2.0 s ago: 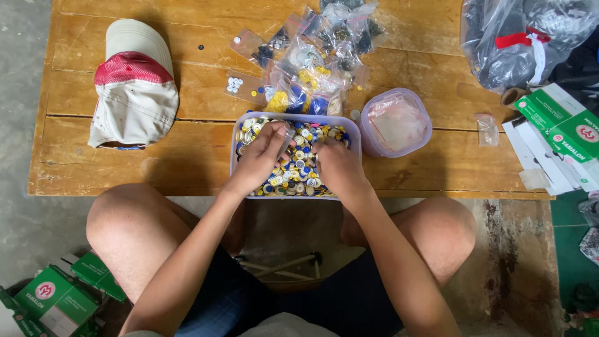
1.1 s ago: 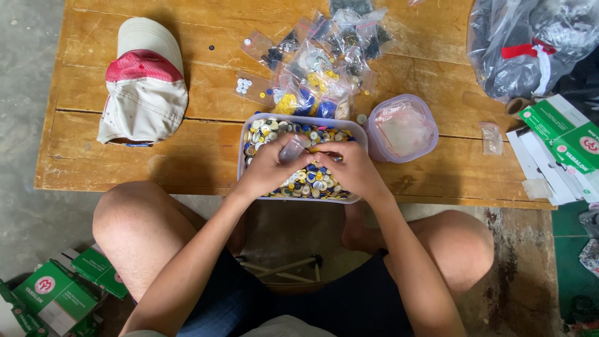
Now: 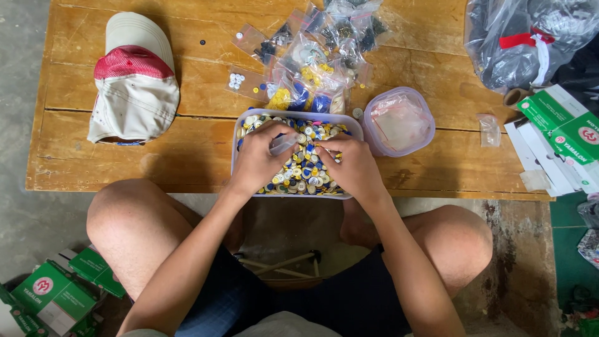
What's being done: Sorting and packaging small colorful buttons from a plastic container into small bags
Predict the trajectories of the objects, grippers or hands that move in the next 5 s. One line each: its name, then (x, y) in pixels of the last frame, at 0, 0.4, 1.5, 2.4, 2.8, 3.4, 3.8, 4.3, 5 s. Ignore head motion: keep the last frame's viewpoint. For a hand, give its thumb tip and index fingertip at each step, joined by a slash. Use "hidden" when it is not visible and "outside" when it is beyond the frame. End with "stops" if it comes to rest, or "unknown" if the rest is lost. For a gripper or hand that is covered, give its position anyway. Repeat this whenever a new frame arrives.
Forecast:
small clear zip bag: (284, 143) (297, 160) (295, 149) (288, 142) (294, 145) (291, 138) (291, 137) (295, 144) (300, 148)
left hand: (292, 146)/(299, 135) (287, 169)/(304, 156) (297, 151)/(303, 144) (302, 145)/(307, 140) (307, 148)/(310, 145) (310, 143)/(310, 145) (310, 145)/(308, 143) (313, 144)/(316, 129) (317, 158)/(315, 140)
right hand: (320, 149)/(315, 139) (324, 148)/(319, 143) (321, 171)/(317, 170) (317, 165)/(312, 160) (321, 147)/(320, 140) (317, 146)/(313, 144) (329, 143)/(323, 135) (328, 145)/(318, 132) (323, 143)/(316, 121)

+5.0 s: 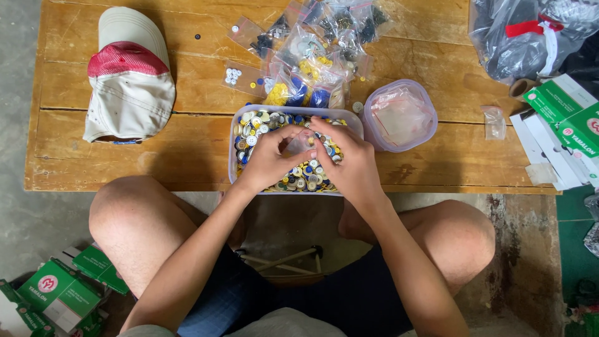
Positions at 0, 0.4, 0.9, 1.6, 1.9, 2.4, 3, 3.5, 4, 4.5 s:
small clear zip bag: (297, 144) (275, 121) (282, 125) (279, 135) (279, 133) (275, 123) (279, 128) (286, 141) stops
left hand: (314, 155)/(312, 136) (287, 118)/(293, 114) (285, 122)/(294, 119) (285, 139)/(276, 131) (286, 130)/(288, 135) (278, 113)/(291, 126) (284, 128)/(286, 122) (281, 149)/(293, 128) (281, 150)/(293, 127) (289, 148)/(295, 124)
right hand: (319, 140)/(311, 118) (323, 156)/(325, 145) (305, 156)/(312, 149) (328, 157)/(327, 135) (309, 155)/(304, 144) (328, 141)/(313, 128) (317, 155)/(310, 142) (313, 164)/(310, 155) (326, 144)/(321, 138) (307, 157)/(308, 149)

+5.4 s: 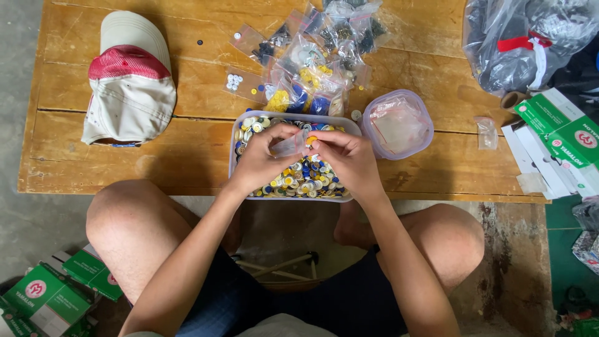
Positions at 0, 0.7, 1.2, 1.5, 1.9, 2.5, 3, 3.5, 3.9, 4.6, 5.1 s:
small clear zip bag: (288, 145) (284, 140) (286, 142) (286, 145) (280, 136) (277, 181) (282, 163) (286, 165) (287, 169) (277, 148) (275, 146)
small yellow button: (311, 140) (307, 140) (307, 135) (298, 137) hidden hidden hidden hidden hidden hidden hidden
small yellow button: hidden hidden hidden hidden hidden hidden (309, 149) (312, 152) (307, 154) (300, 135) (299, 140)
left hand: (305, 154)/(305, 133) (304, 144)/(301, 129) (303, 149)/(303, 133) (307, 150)/(305, 137) (298, 139)/(296, 138) (275, 190)/(287, 182) (290, 168)/(299, 164) (297, 158)/(309, 151) (296, 161)/(305, 159) (299, 144)/(300, 132) (297, 147)/(296, 134)
right hand: (313, 145)/(310, 132) (310, 149)/(305, 134) (309, 144)/(308, 130) (306, 141)/(301, 128) (320, 156)/(318, 149) (317, 156)/(317, 153) (312, 155)/(315, 148) (314, 159)/(316, 151) (314, 155)/(317, 149) (304, 139)/(308, 132) (305, 145)/(304, 140)

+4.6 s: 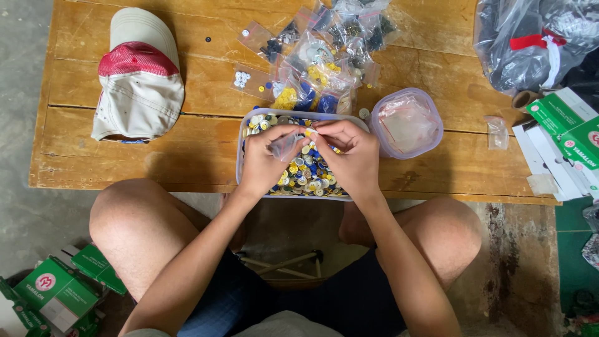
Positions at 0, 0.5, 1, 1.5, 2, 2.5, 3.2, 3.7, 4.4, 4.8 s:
small clear zip bag: (285, 146) (282, 144) (279, 147) (276, 163) (278, 161) (277, 155) (284, 143) (292, 153) (270, 135) (278, 144)
small yellow button: hidden hidden hidden hidden hidden hidden (317, 144) (302, 146) hidden hidden
left hand: (307, 141)/(308, 130) (305, 144)/(304, 132) (281, 148)/(294, 133) (272, 174)/(286, 159) (267, 167)/(283, 158) (272, 161)/(287, 155) (305, 154)/(302, 130) (311, 163)/(301, 157) (289, 131)/(282, 131) (282, 151)/(286, 132)
right hand: (312, 137)/(316, 129) (313, 143)/(313, 138) (315, 161)/(307, 153) (300, 166)/(297, 167) (313, 163)/(305, 162) (303, 159)/(300, 156) (323, 147)/(312, 134) (311, 150)/(298, 134) (309, 134)/(306, 119) (304, 131)/(303, 123)

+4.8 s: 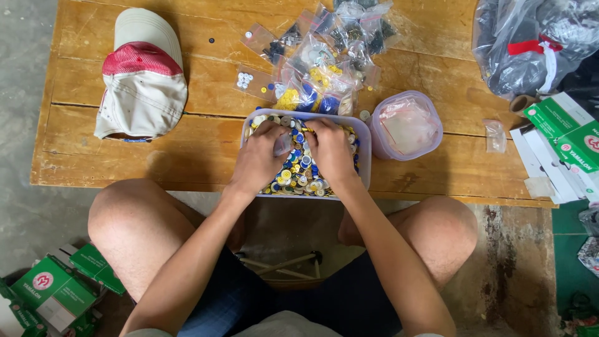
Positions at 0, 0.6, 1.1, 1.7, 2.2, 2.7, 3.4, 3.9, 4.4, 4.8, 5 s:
small clear zip bag: (282, 144) (275, 137) (272, 134) (276, 153) (276, 153) (272, 143) (274, 153) (272, 146) (269, 143) (267, 145) (270, 151)
small yellow button: hidden (301, 139) (304, 137) (302, 138) (305, 138) (301, 143) (306, 140) (305, 139) (301, 142) (304, 128) (307, 121)
left hand: (286, 151)/(289, 133) (298, 135)/(297, 131) (293, 131)/(294, 126) (266, 160)/(281, 150) (263, 155)/(277, 149) (292, 145)/(296, 139) (263, 154)/(277, 150) (266, 150)/(277, 146) (287, 137)/(292, 138) (288, 146)/(287, 134) (289, 149)/(289, 152)
right hand: (307, 132)/(306, 124) (297, 146)/(297, 131) (305, 144)/(303, 131) (306, 140)/(301, 127) (308, 143)/(303, 129) (304, 149)/(300, 136) (308, 141)/(305, 128) (306, 140)/(303, 127) (301, 143)/(296, 132) (302, 127)/(299, 118) (307, 121)/(303, 110)

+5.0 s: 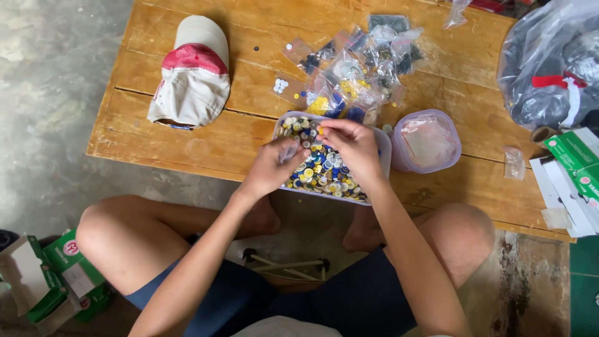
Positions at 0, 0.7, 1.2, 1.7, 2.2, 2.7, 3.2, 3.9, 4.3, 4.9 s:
small clear zip bag: (287, 153) (303, 166) (303, 171) (303, 160) (292, 152) (300, 151) (300, 152) (303, 152) (298, 158) (299, 160)
small yellow button: (321, 130) (313, 165) (309, 171) hidden hidden hidden hidden hidden hidden hidden
left hand: (304, 152)/(304, 155) (320, 171)/(310, 168) (318, 180)/(314, 164) (307, 162)/(315, 155) (309, 153)/(304, 138) (310, 154)/(306, 135) (306, 151)/(309, 141) (312, 155)/(311, 139) (318, 169)/(311, 141) (314, 163)/(316, 149)
right hand: (321, 131)/(318, 121) (317, 166)/(313, 158) (316, 173)/(308, 165) (313, 170)/(309, 164) (323, 173)/(331, 152) (303, 182)/(327, 157) (324, 160)/(334, 152) (334, 138)/(328, 150) (326, 140)/(327, 147) (323, 154)/(322, 153)

